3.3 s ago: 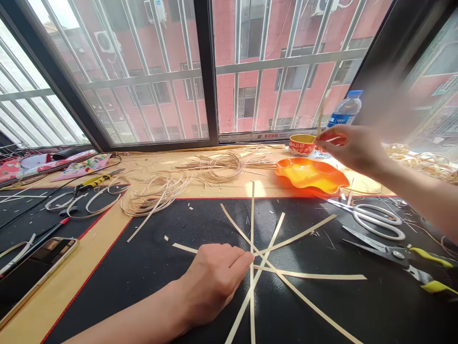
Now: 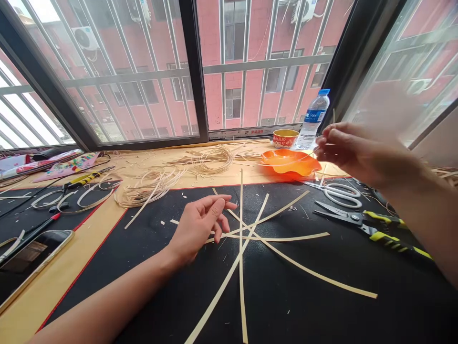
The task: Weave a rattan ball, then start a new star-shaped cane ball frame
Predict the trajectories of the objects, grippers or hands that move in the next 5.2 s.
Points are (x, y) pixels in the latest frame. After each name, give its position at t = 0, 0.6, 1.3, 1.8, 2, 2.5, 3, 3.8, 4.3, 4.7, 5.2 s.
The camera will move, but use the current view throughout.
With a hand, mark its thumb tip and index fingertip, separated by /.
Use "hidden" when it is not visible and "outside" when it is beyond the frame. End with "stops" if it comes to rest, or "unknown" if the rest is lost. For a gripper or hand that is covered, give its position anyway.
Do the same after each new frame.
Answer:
short cane strip (ring piece): hidden (253, 202) (242, 216) (252, 222) (257, 226) (255, 223) (256, 216) (257, 215) (254, 218) (251, 227) (249, 229)
left hand: (230, 199)/(235, 201) (234, 206)/(234, 207) (248, 237)/(250, 234) (247, 235)/(245, 240) (250, 239)/(249, 245) (252, 234)/(251, 242) (251, 230)/(251, 239) (250, 232)/(253, 236) (232, 232)/(248, 237) (236, 235)/(243, 245) (238, 236)/(244, 247)

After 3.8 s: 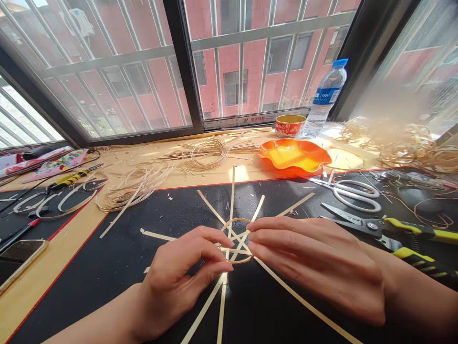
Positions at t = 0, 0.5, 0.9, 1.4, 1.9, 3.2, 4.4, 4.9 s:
left hand: (228, 263)/(230, 272) (206, 259)/(227, 267) (217, 256)/(225, 270) (221, 255)/(226, 270) (223, 256)/(229, 270) (217, 261)/(232, 242) (226, 260)/(225, 276) (220, 257)/(226, 271)
right hand: (298, 277)/(248, 266) (267, 256)/(252, 257) (262, 253)/(248, 265) (255, 253)/(237, 237) (259, 243)/(246, 247) (252, 260)/(243, 276) (254, 259)/(240, 275) (257, 261)/(243, 275)

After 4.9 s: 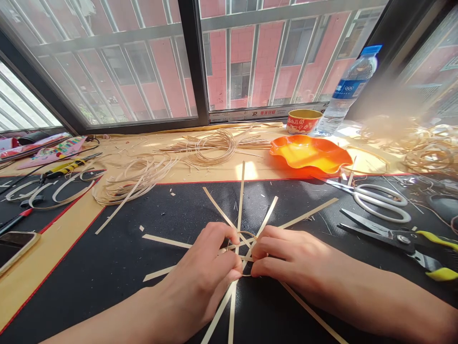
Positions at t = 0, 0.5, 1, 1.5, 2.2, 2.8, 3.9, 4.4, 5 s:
short cane strip (ring piece): (244, 253) (248, 253) (245, 251) (237, 229) (243, 239) (245, 240) (242, 235) (231, 221) (223, 226)
left hand: (230, 266)/(237, 283) (231, 267)/(238, 284) (226, 258)/(235, 274) (217, 239)/(225, 253) (232, 242)/(228, 265) (234, 244)/(228, 267) (230, 238)/(225, 262) (217, 229)/(216, 247) (199, 239)/(208, 255)
right hand: (273, 273)/(256, 288) (274, 242)/(257, 238) (266, 250)/(255, 238) (267, 285)/(246, 284) (250, 271)/(243, 268) (245, 271)/(238, 265) (245, 272)/(232, 237) (270, 266)/(256, 233) (273, 259)/(266, 254)

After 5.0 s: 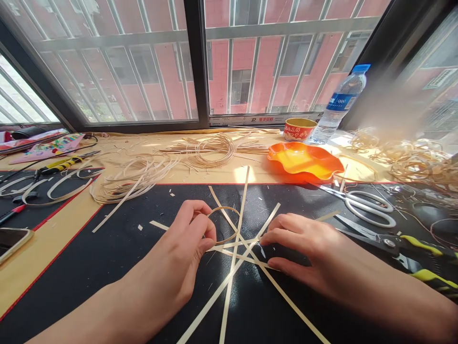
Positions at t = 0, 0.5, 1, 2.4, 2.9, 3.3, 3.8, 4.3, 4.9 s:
short cane strip (ring piece): (223, 226) (226, 226) (223, 224) (213, 218) (211, 217) (215, 217) (217, 220) (221, 224) (223, 227)
left hand: (200, 238)/(209, 253) (207, 235)/(214, 250) (206, 228)/(210, 246) (195, 230)/(203, 243) (193, 227)/(202, 240) (198, 228)/(205, 242) (201, 231)/(204, 246) (207, 232)/(210, 249) (211, 233)/(211, 250)

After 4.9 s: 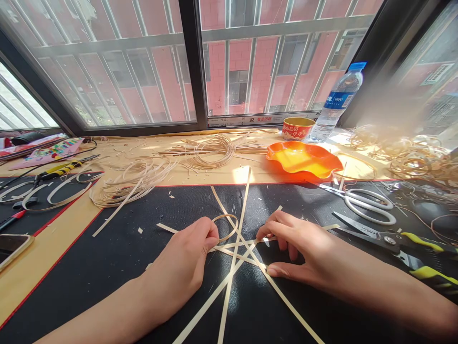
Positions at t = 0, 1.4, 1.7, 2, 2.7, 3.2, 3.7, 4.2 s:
short cane strip (ring piece): (223, 228) (220, 224) (221, 225) (221, 227) (233, 230) (242, 247) (242, 248) (244, 250)
left hand: (211, 235)/(211, 252) (205, 233)/(208, 250) (206, 235)/(209, 250) (208, 235)/(209, 249) (203, 240)/(215, 256) (221, 253)/(229, 269) (227, 257)/(235, 274) (225, 261)/(237, 275)
right hand: (269, 264)/(262, 248) (269, 265)/(261, 250) (268, 263)/(261, 247) (270, 265)/(264, 251) (268, 244)/(262, 245) (267, 260)/(265, 271) (267, 256)/(251, 259) (266, 257)/(260, 269)

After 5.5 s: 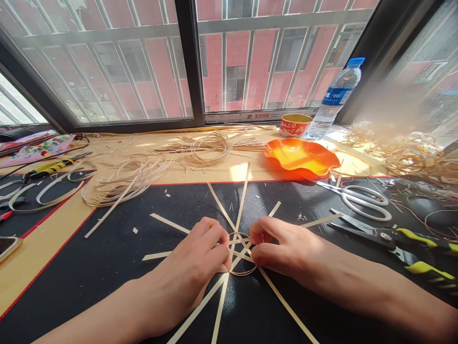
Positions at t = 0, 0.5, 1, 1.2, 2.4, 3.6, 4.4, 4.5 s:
short cane strip (ring piece): (242, 253) (242, 253) (240, 249) (239, 247) (230, 239) (203, 209) (220, 227) (220, 227)
left hand: (209, 260)/(227, 278) (218, 266)/(235, 281) (241, 278)/(236, 285) (236, 269)/(237, 284) (221, 258)/(233, 273) (205, 226)/(209, 236) (221, 248)/(229, 258) (224, 251)/(232, 263)
right hand: (262, 254)/(262, 264) (259, 254)/(264, 264) (263, 259)/(260, 269) (261, 267)/(259, 279) (314, 191)/(304, 181) (232, 203)/(226, 214) (240, 245)/(245, 236) (241, 250)/(247, 244)

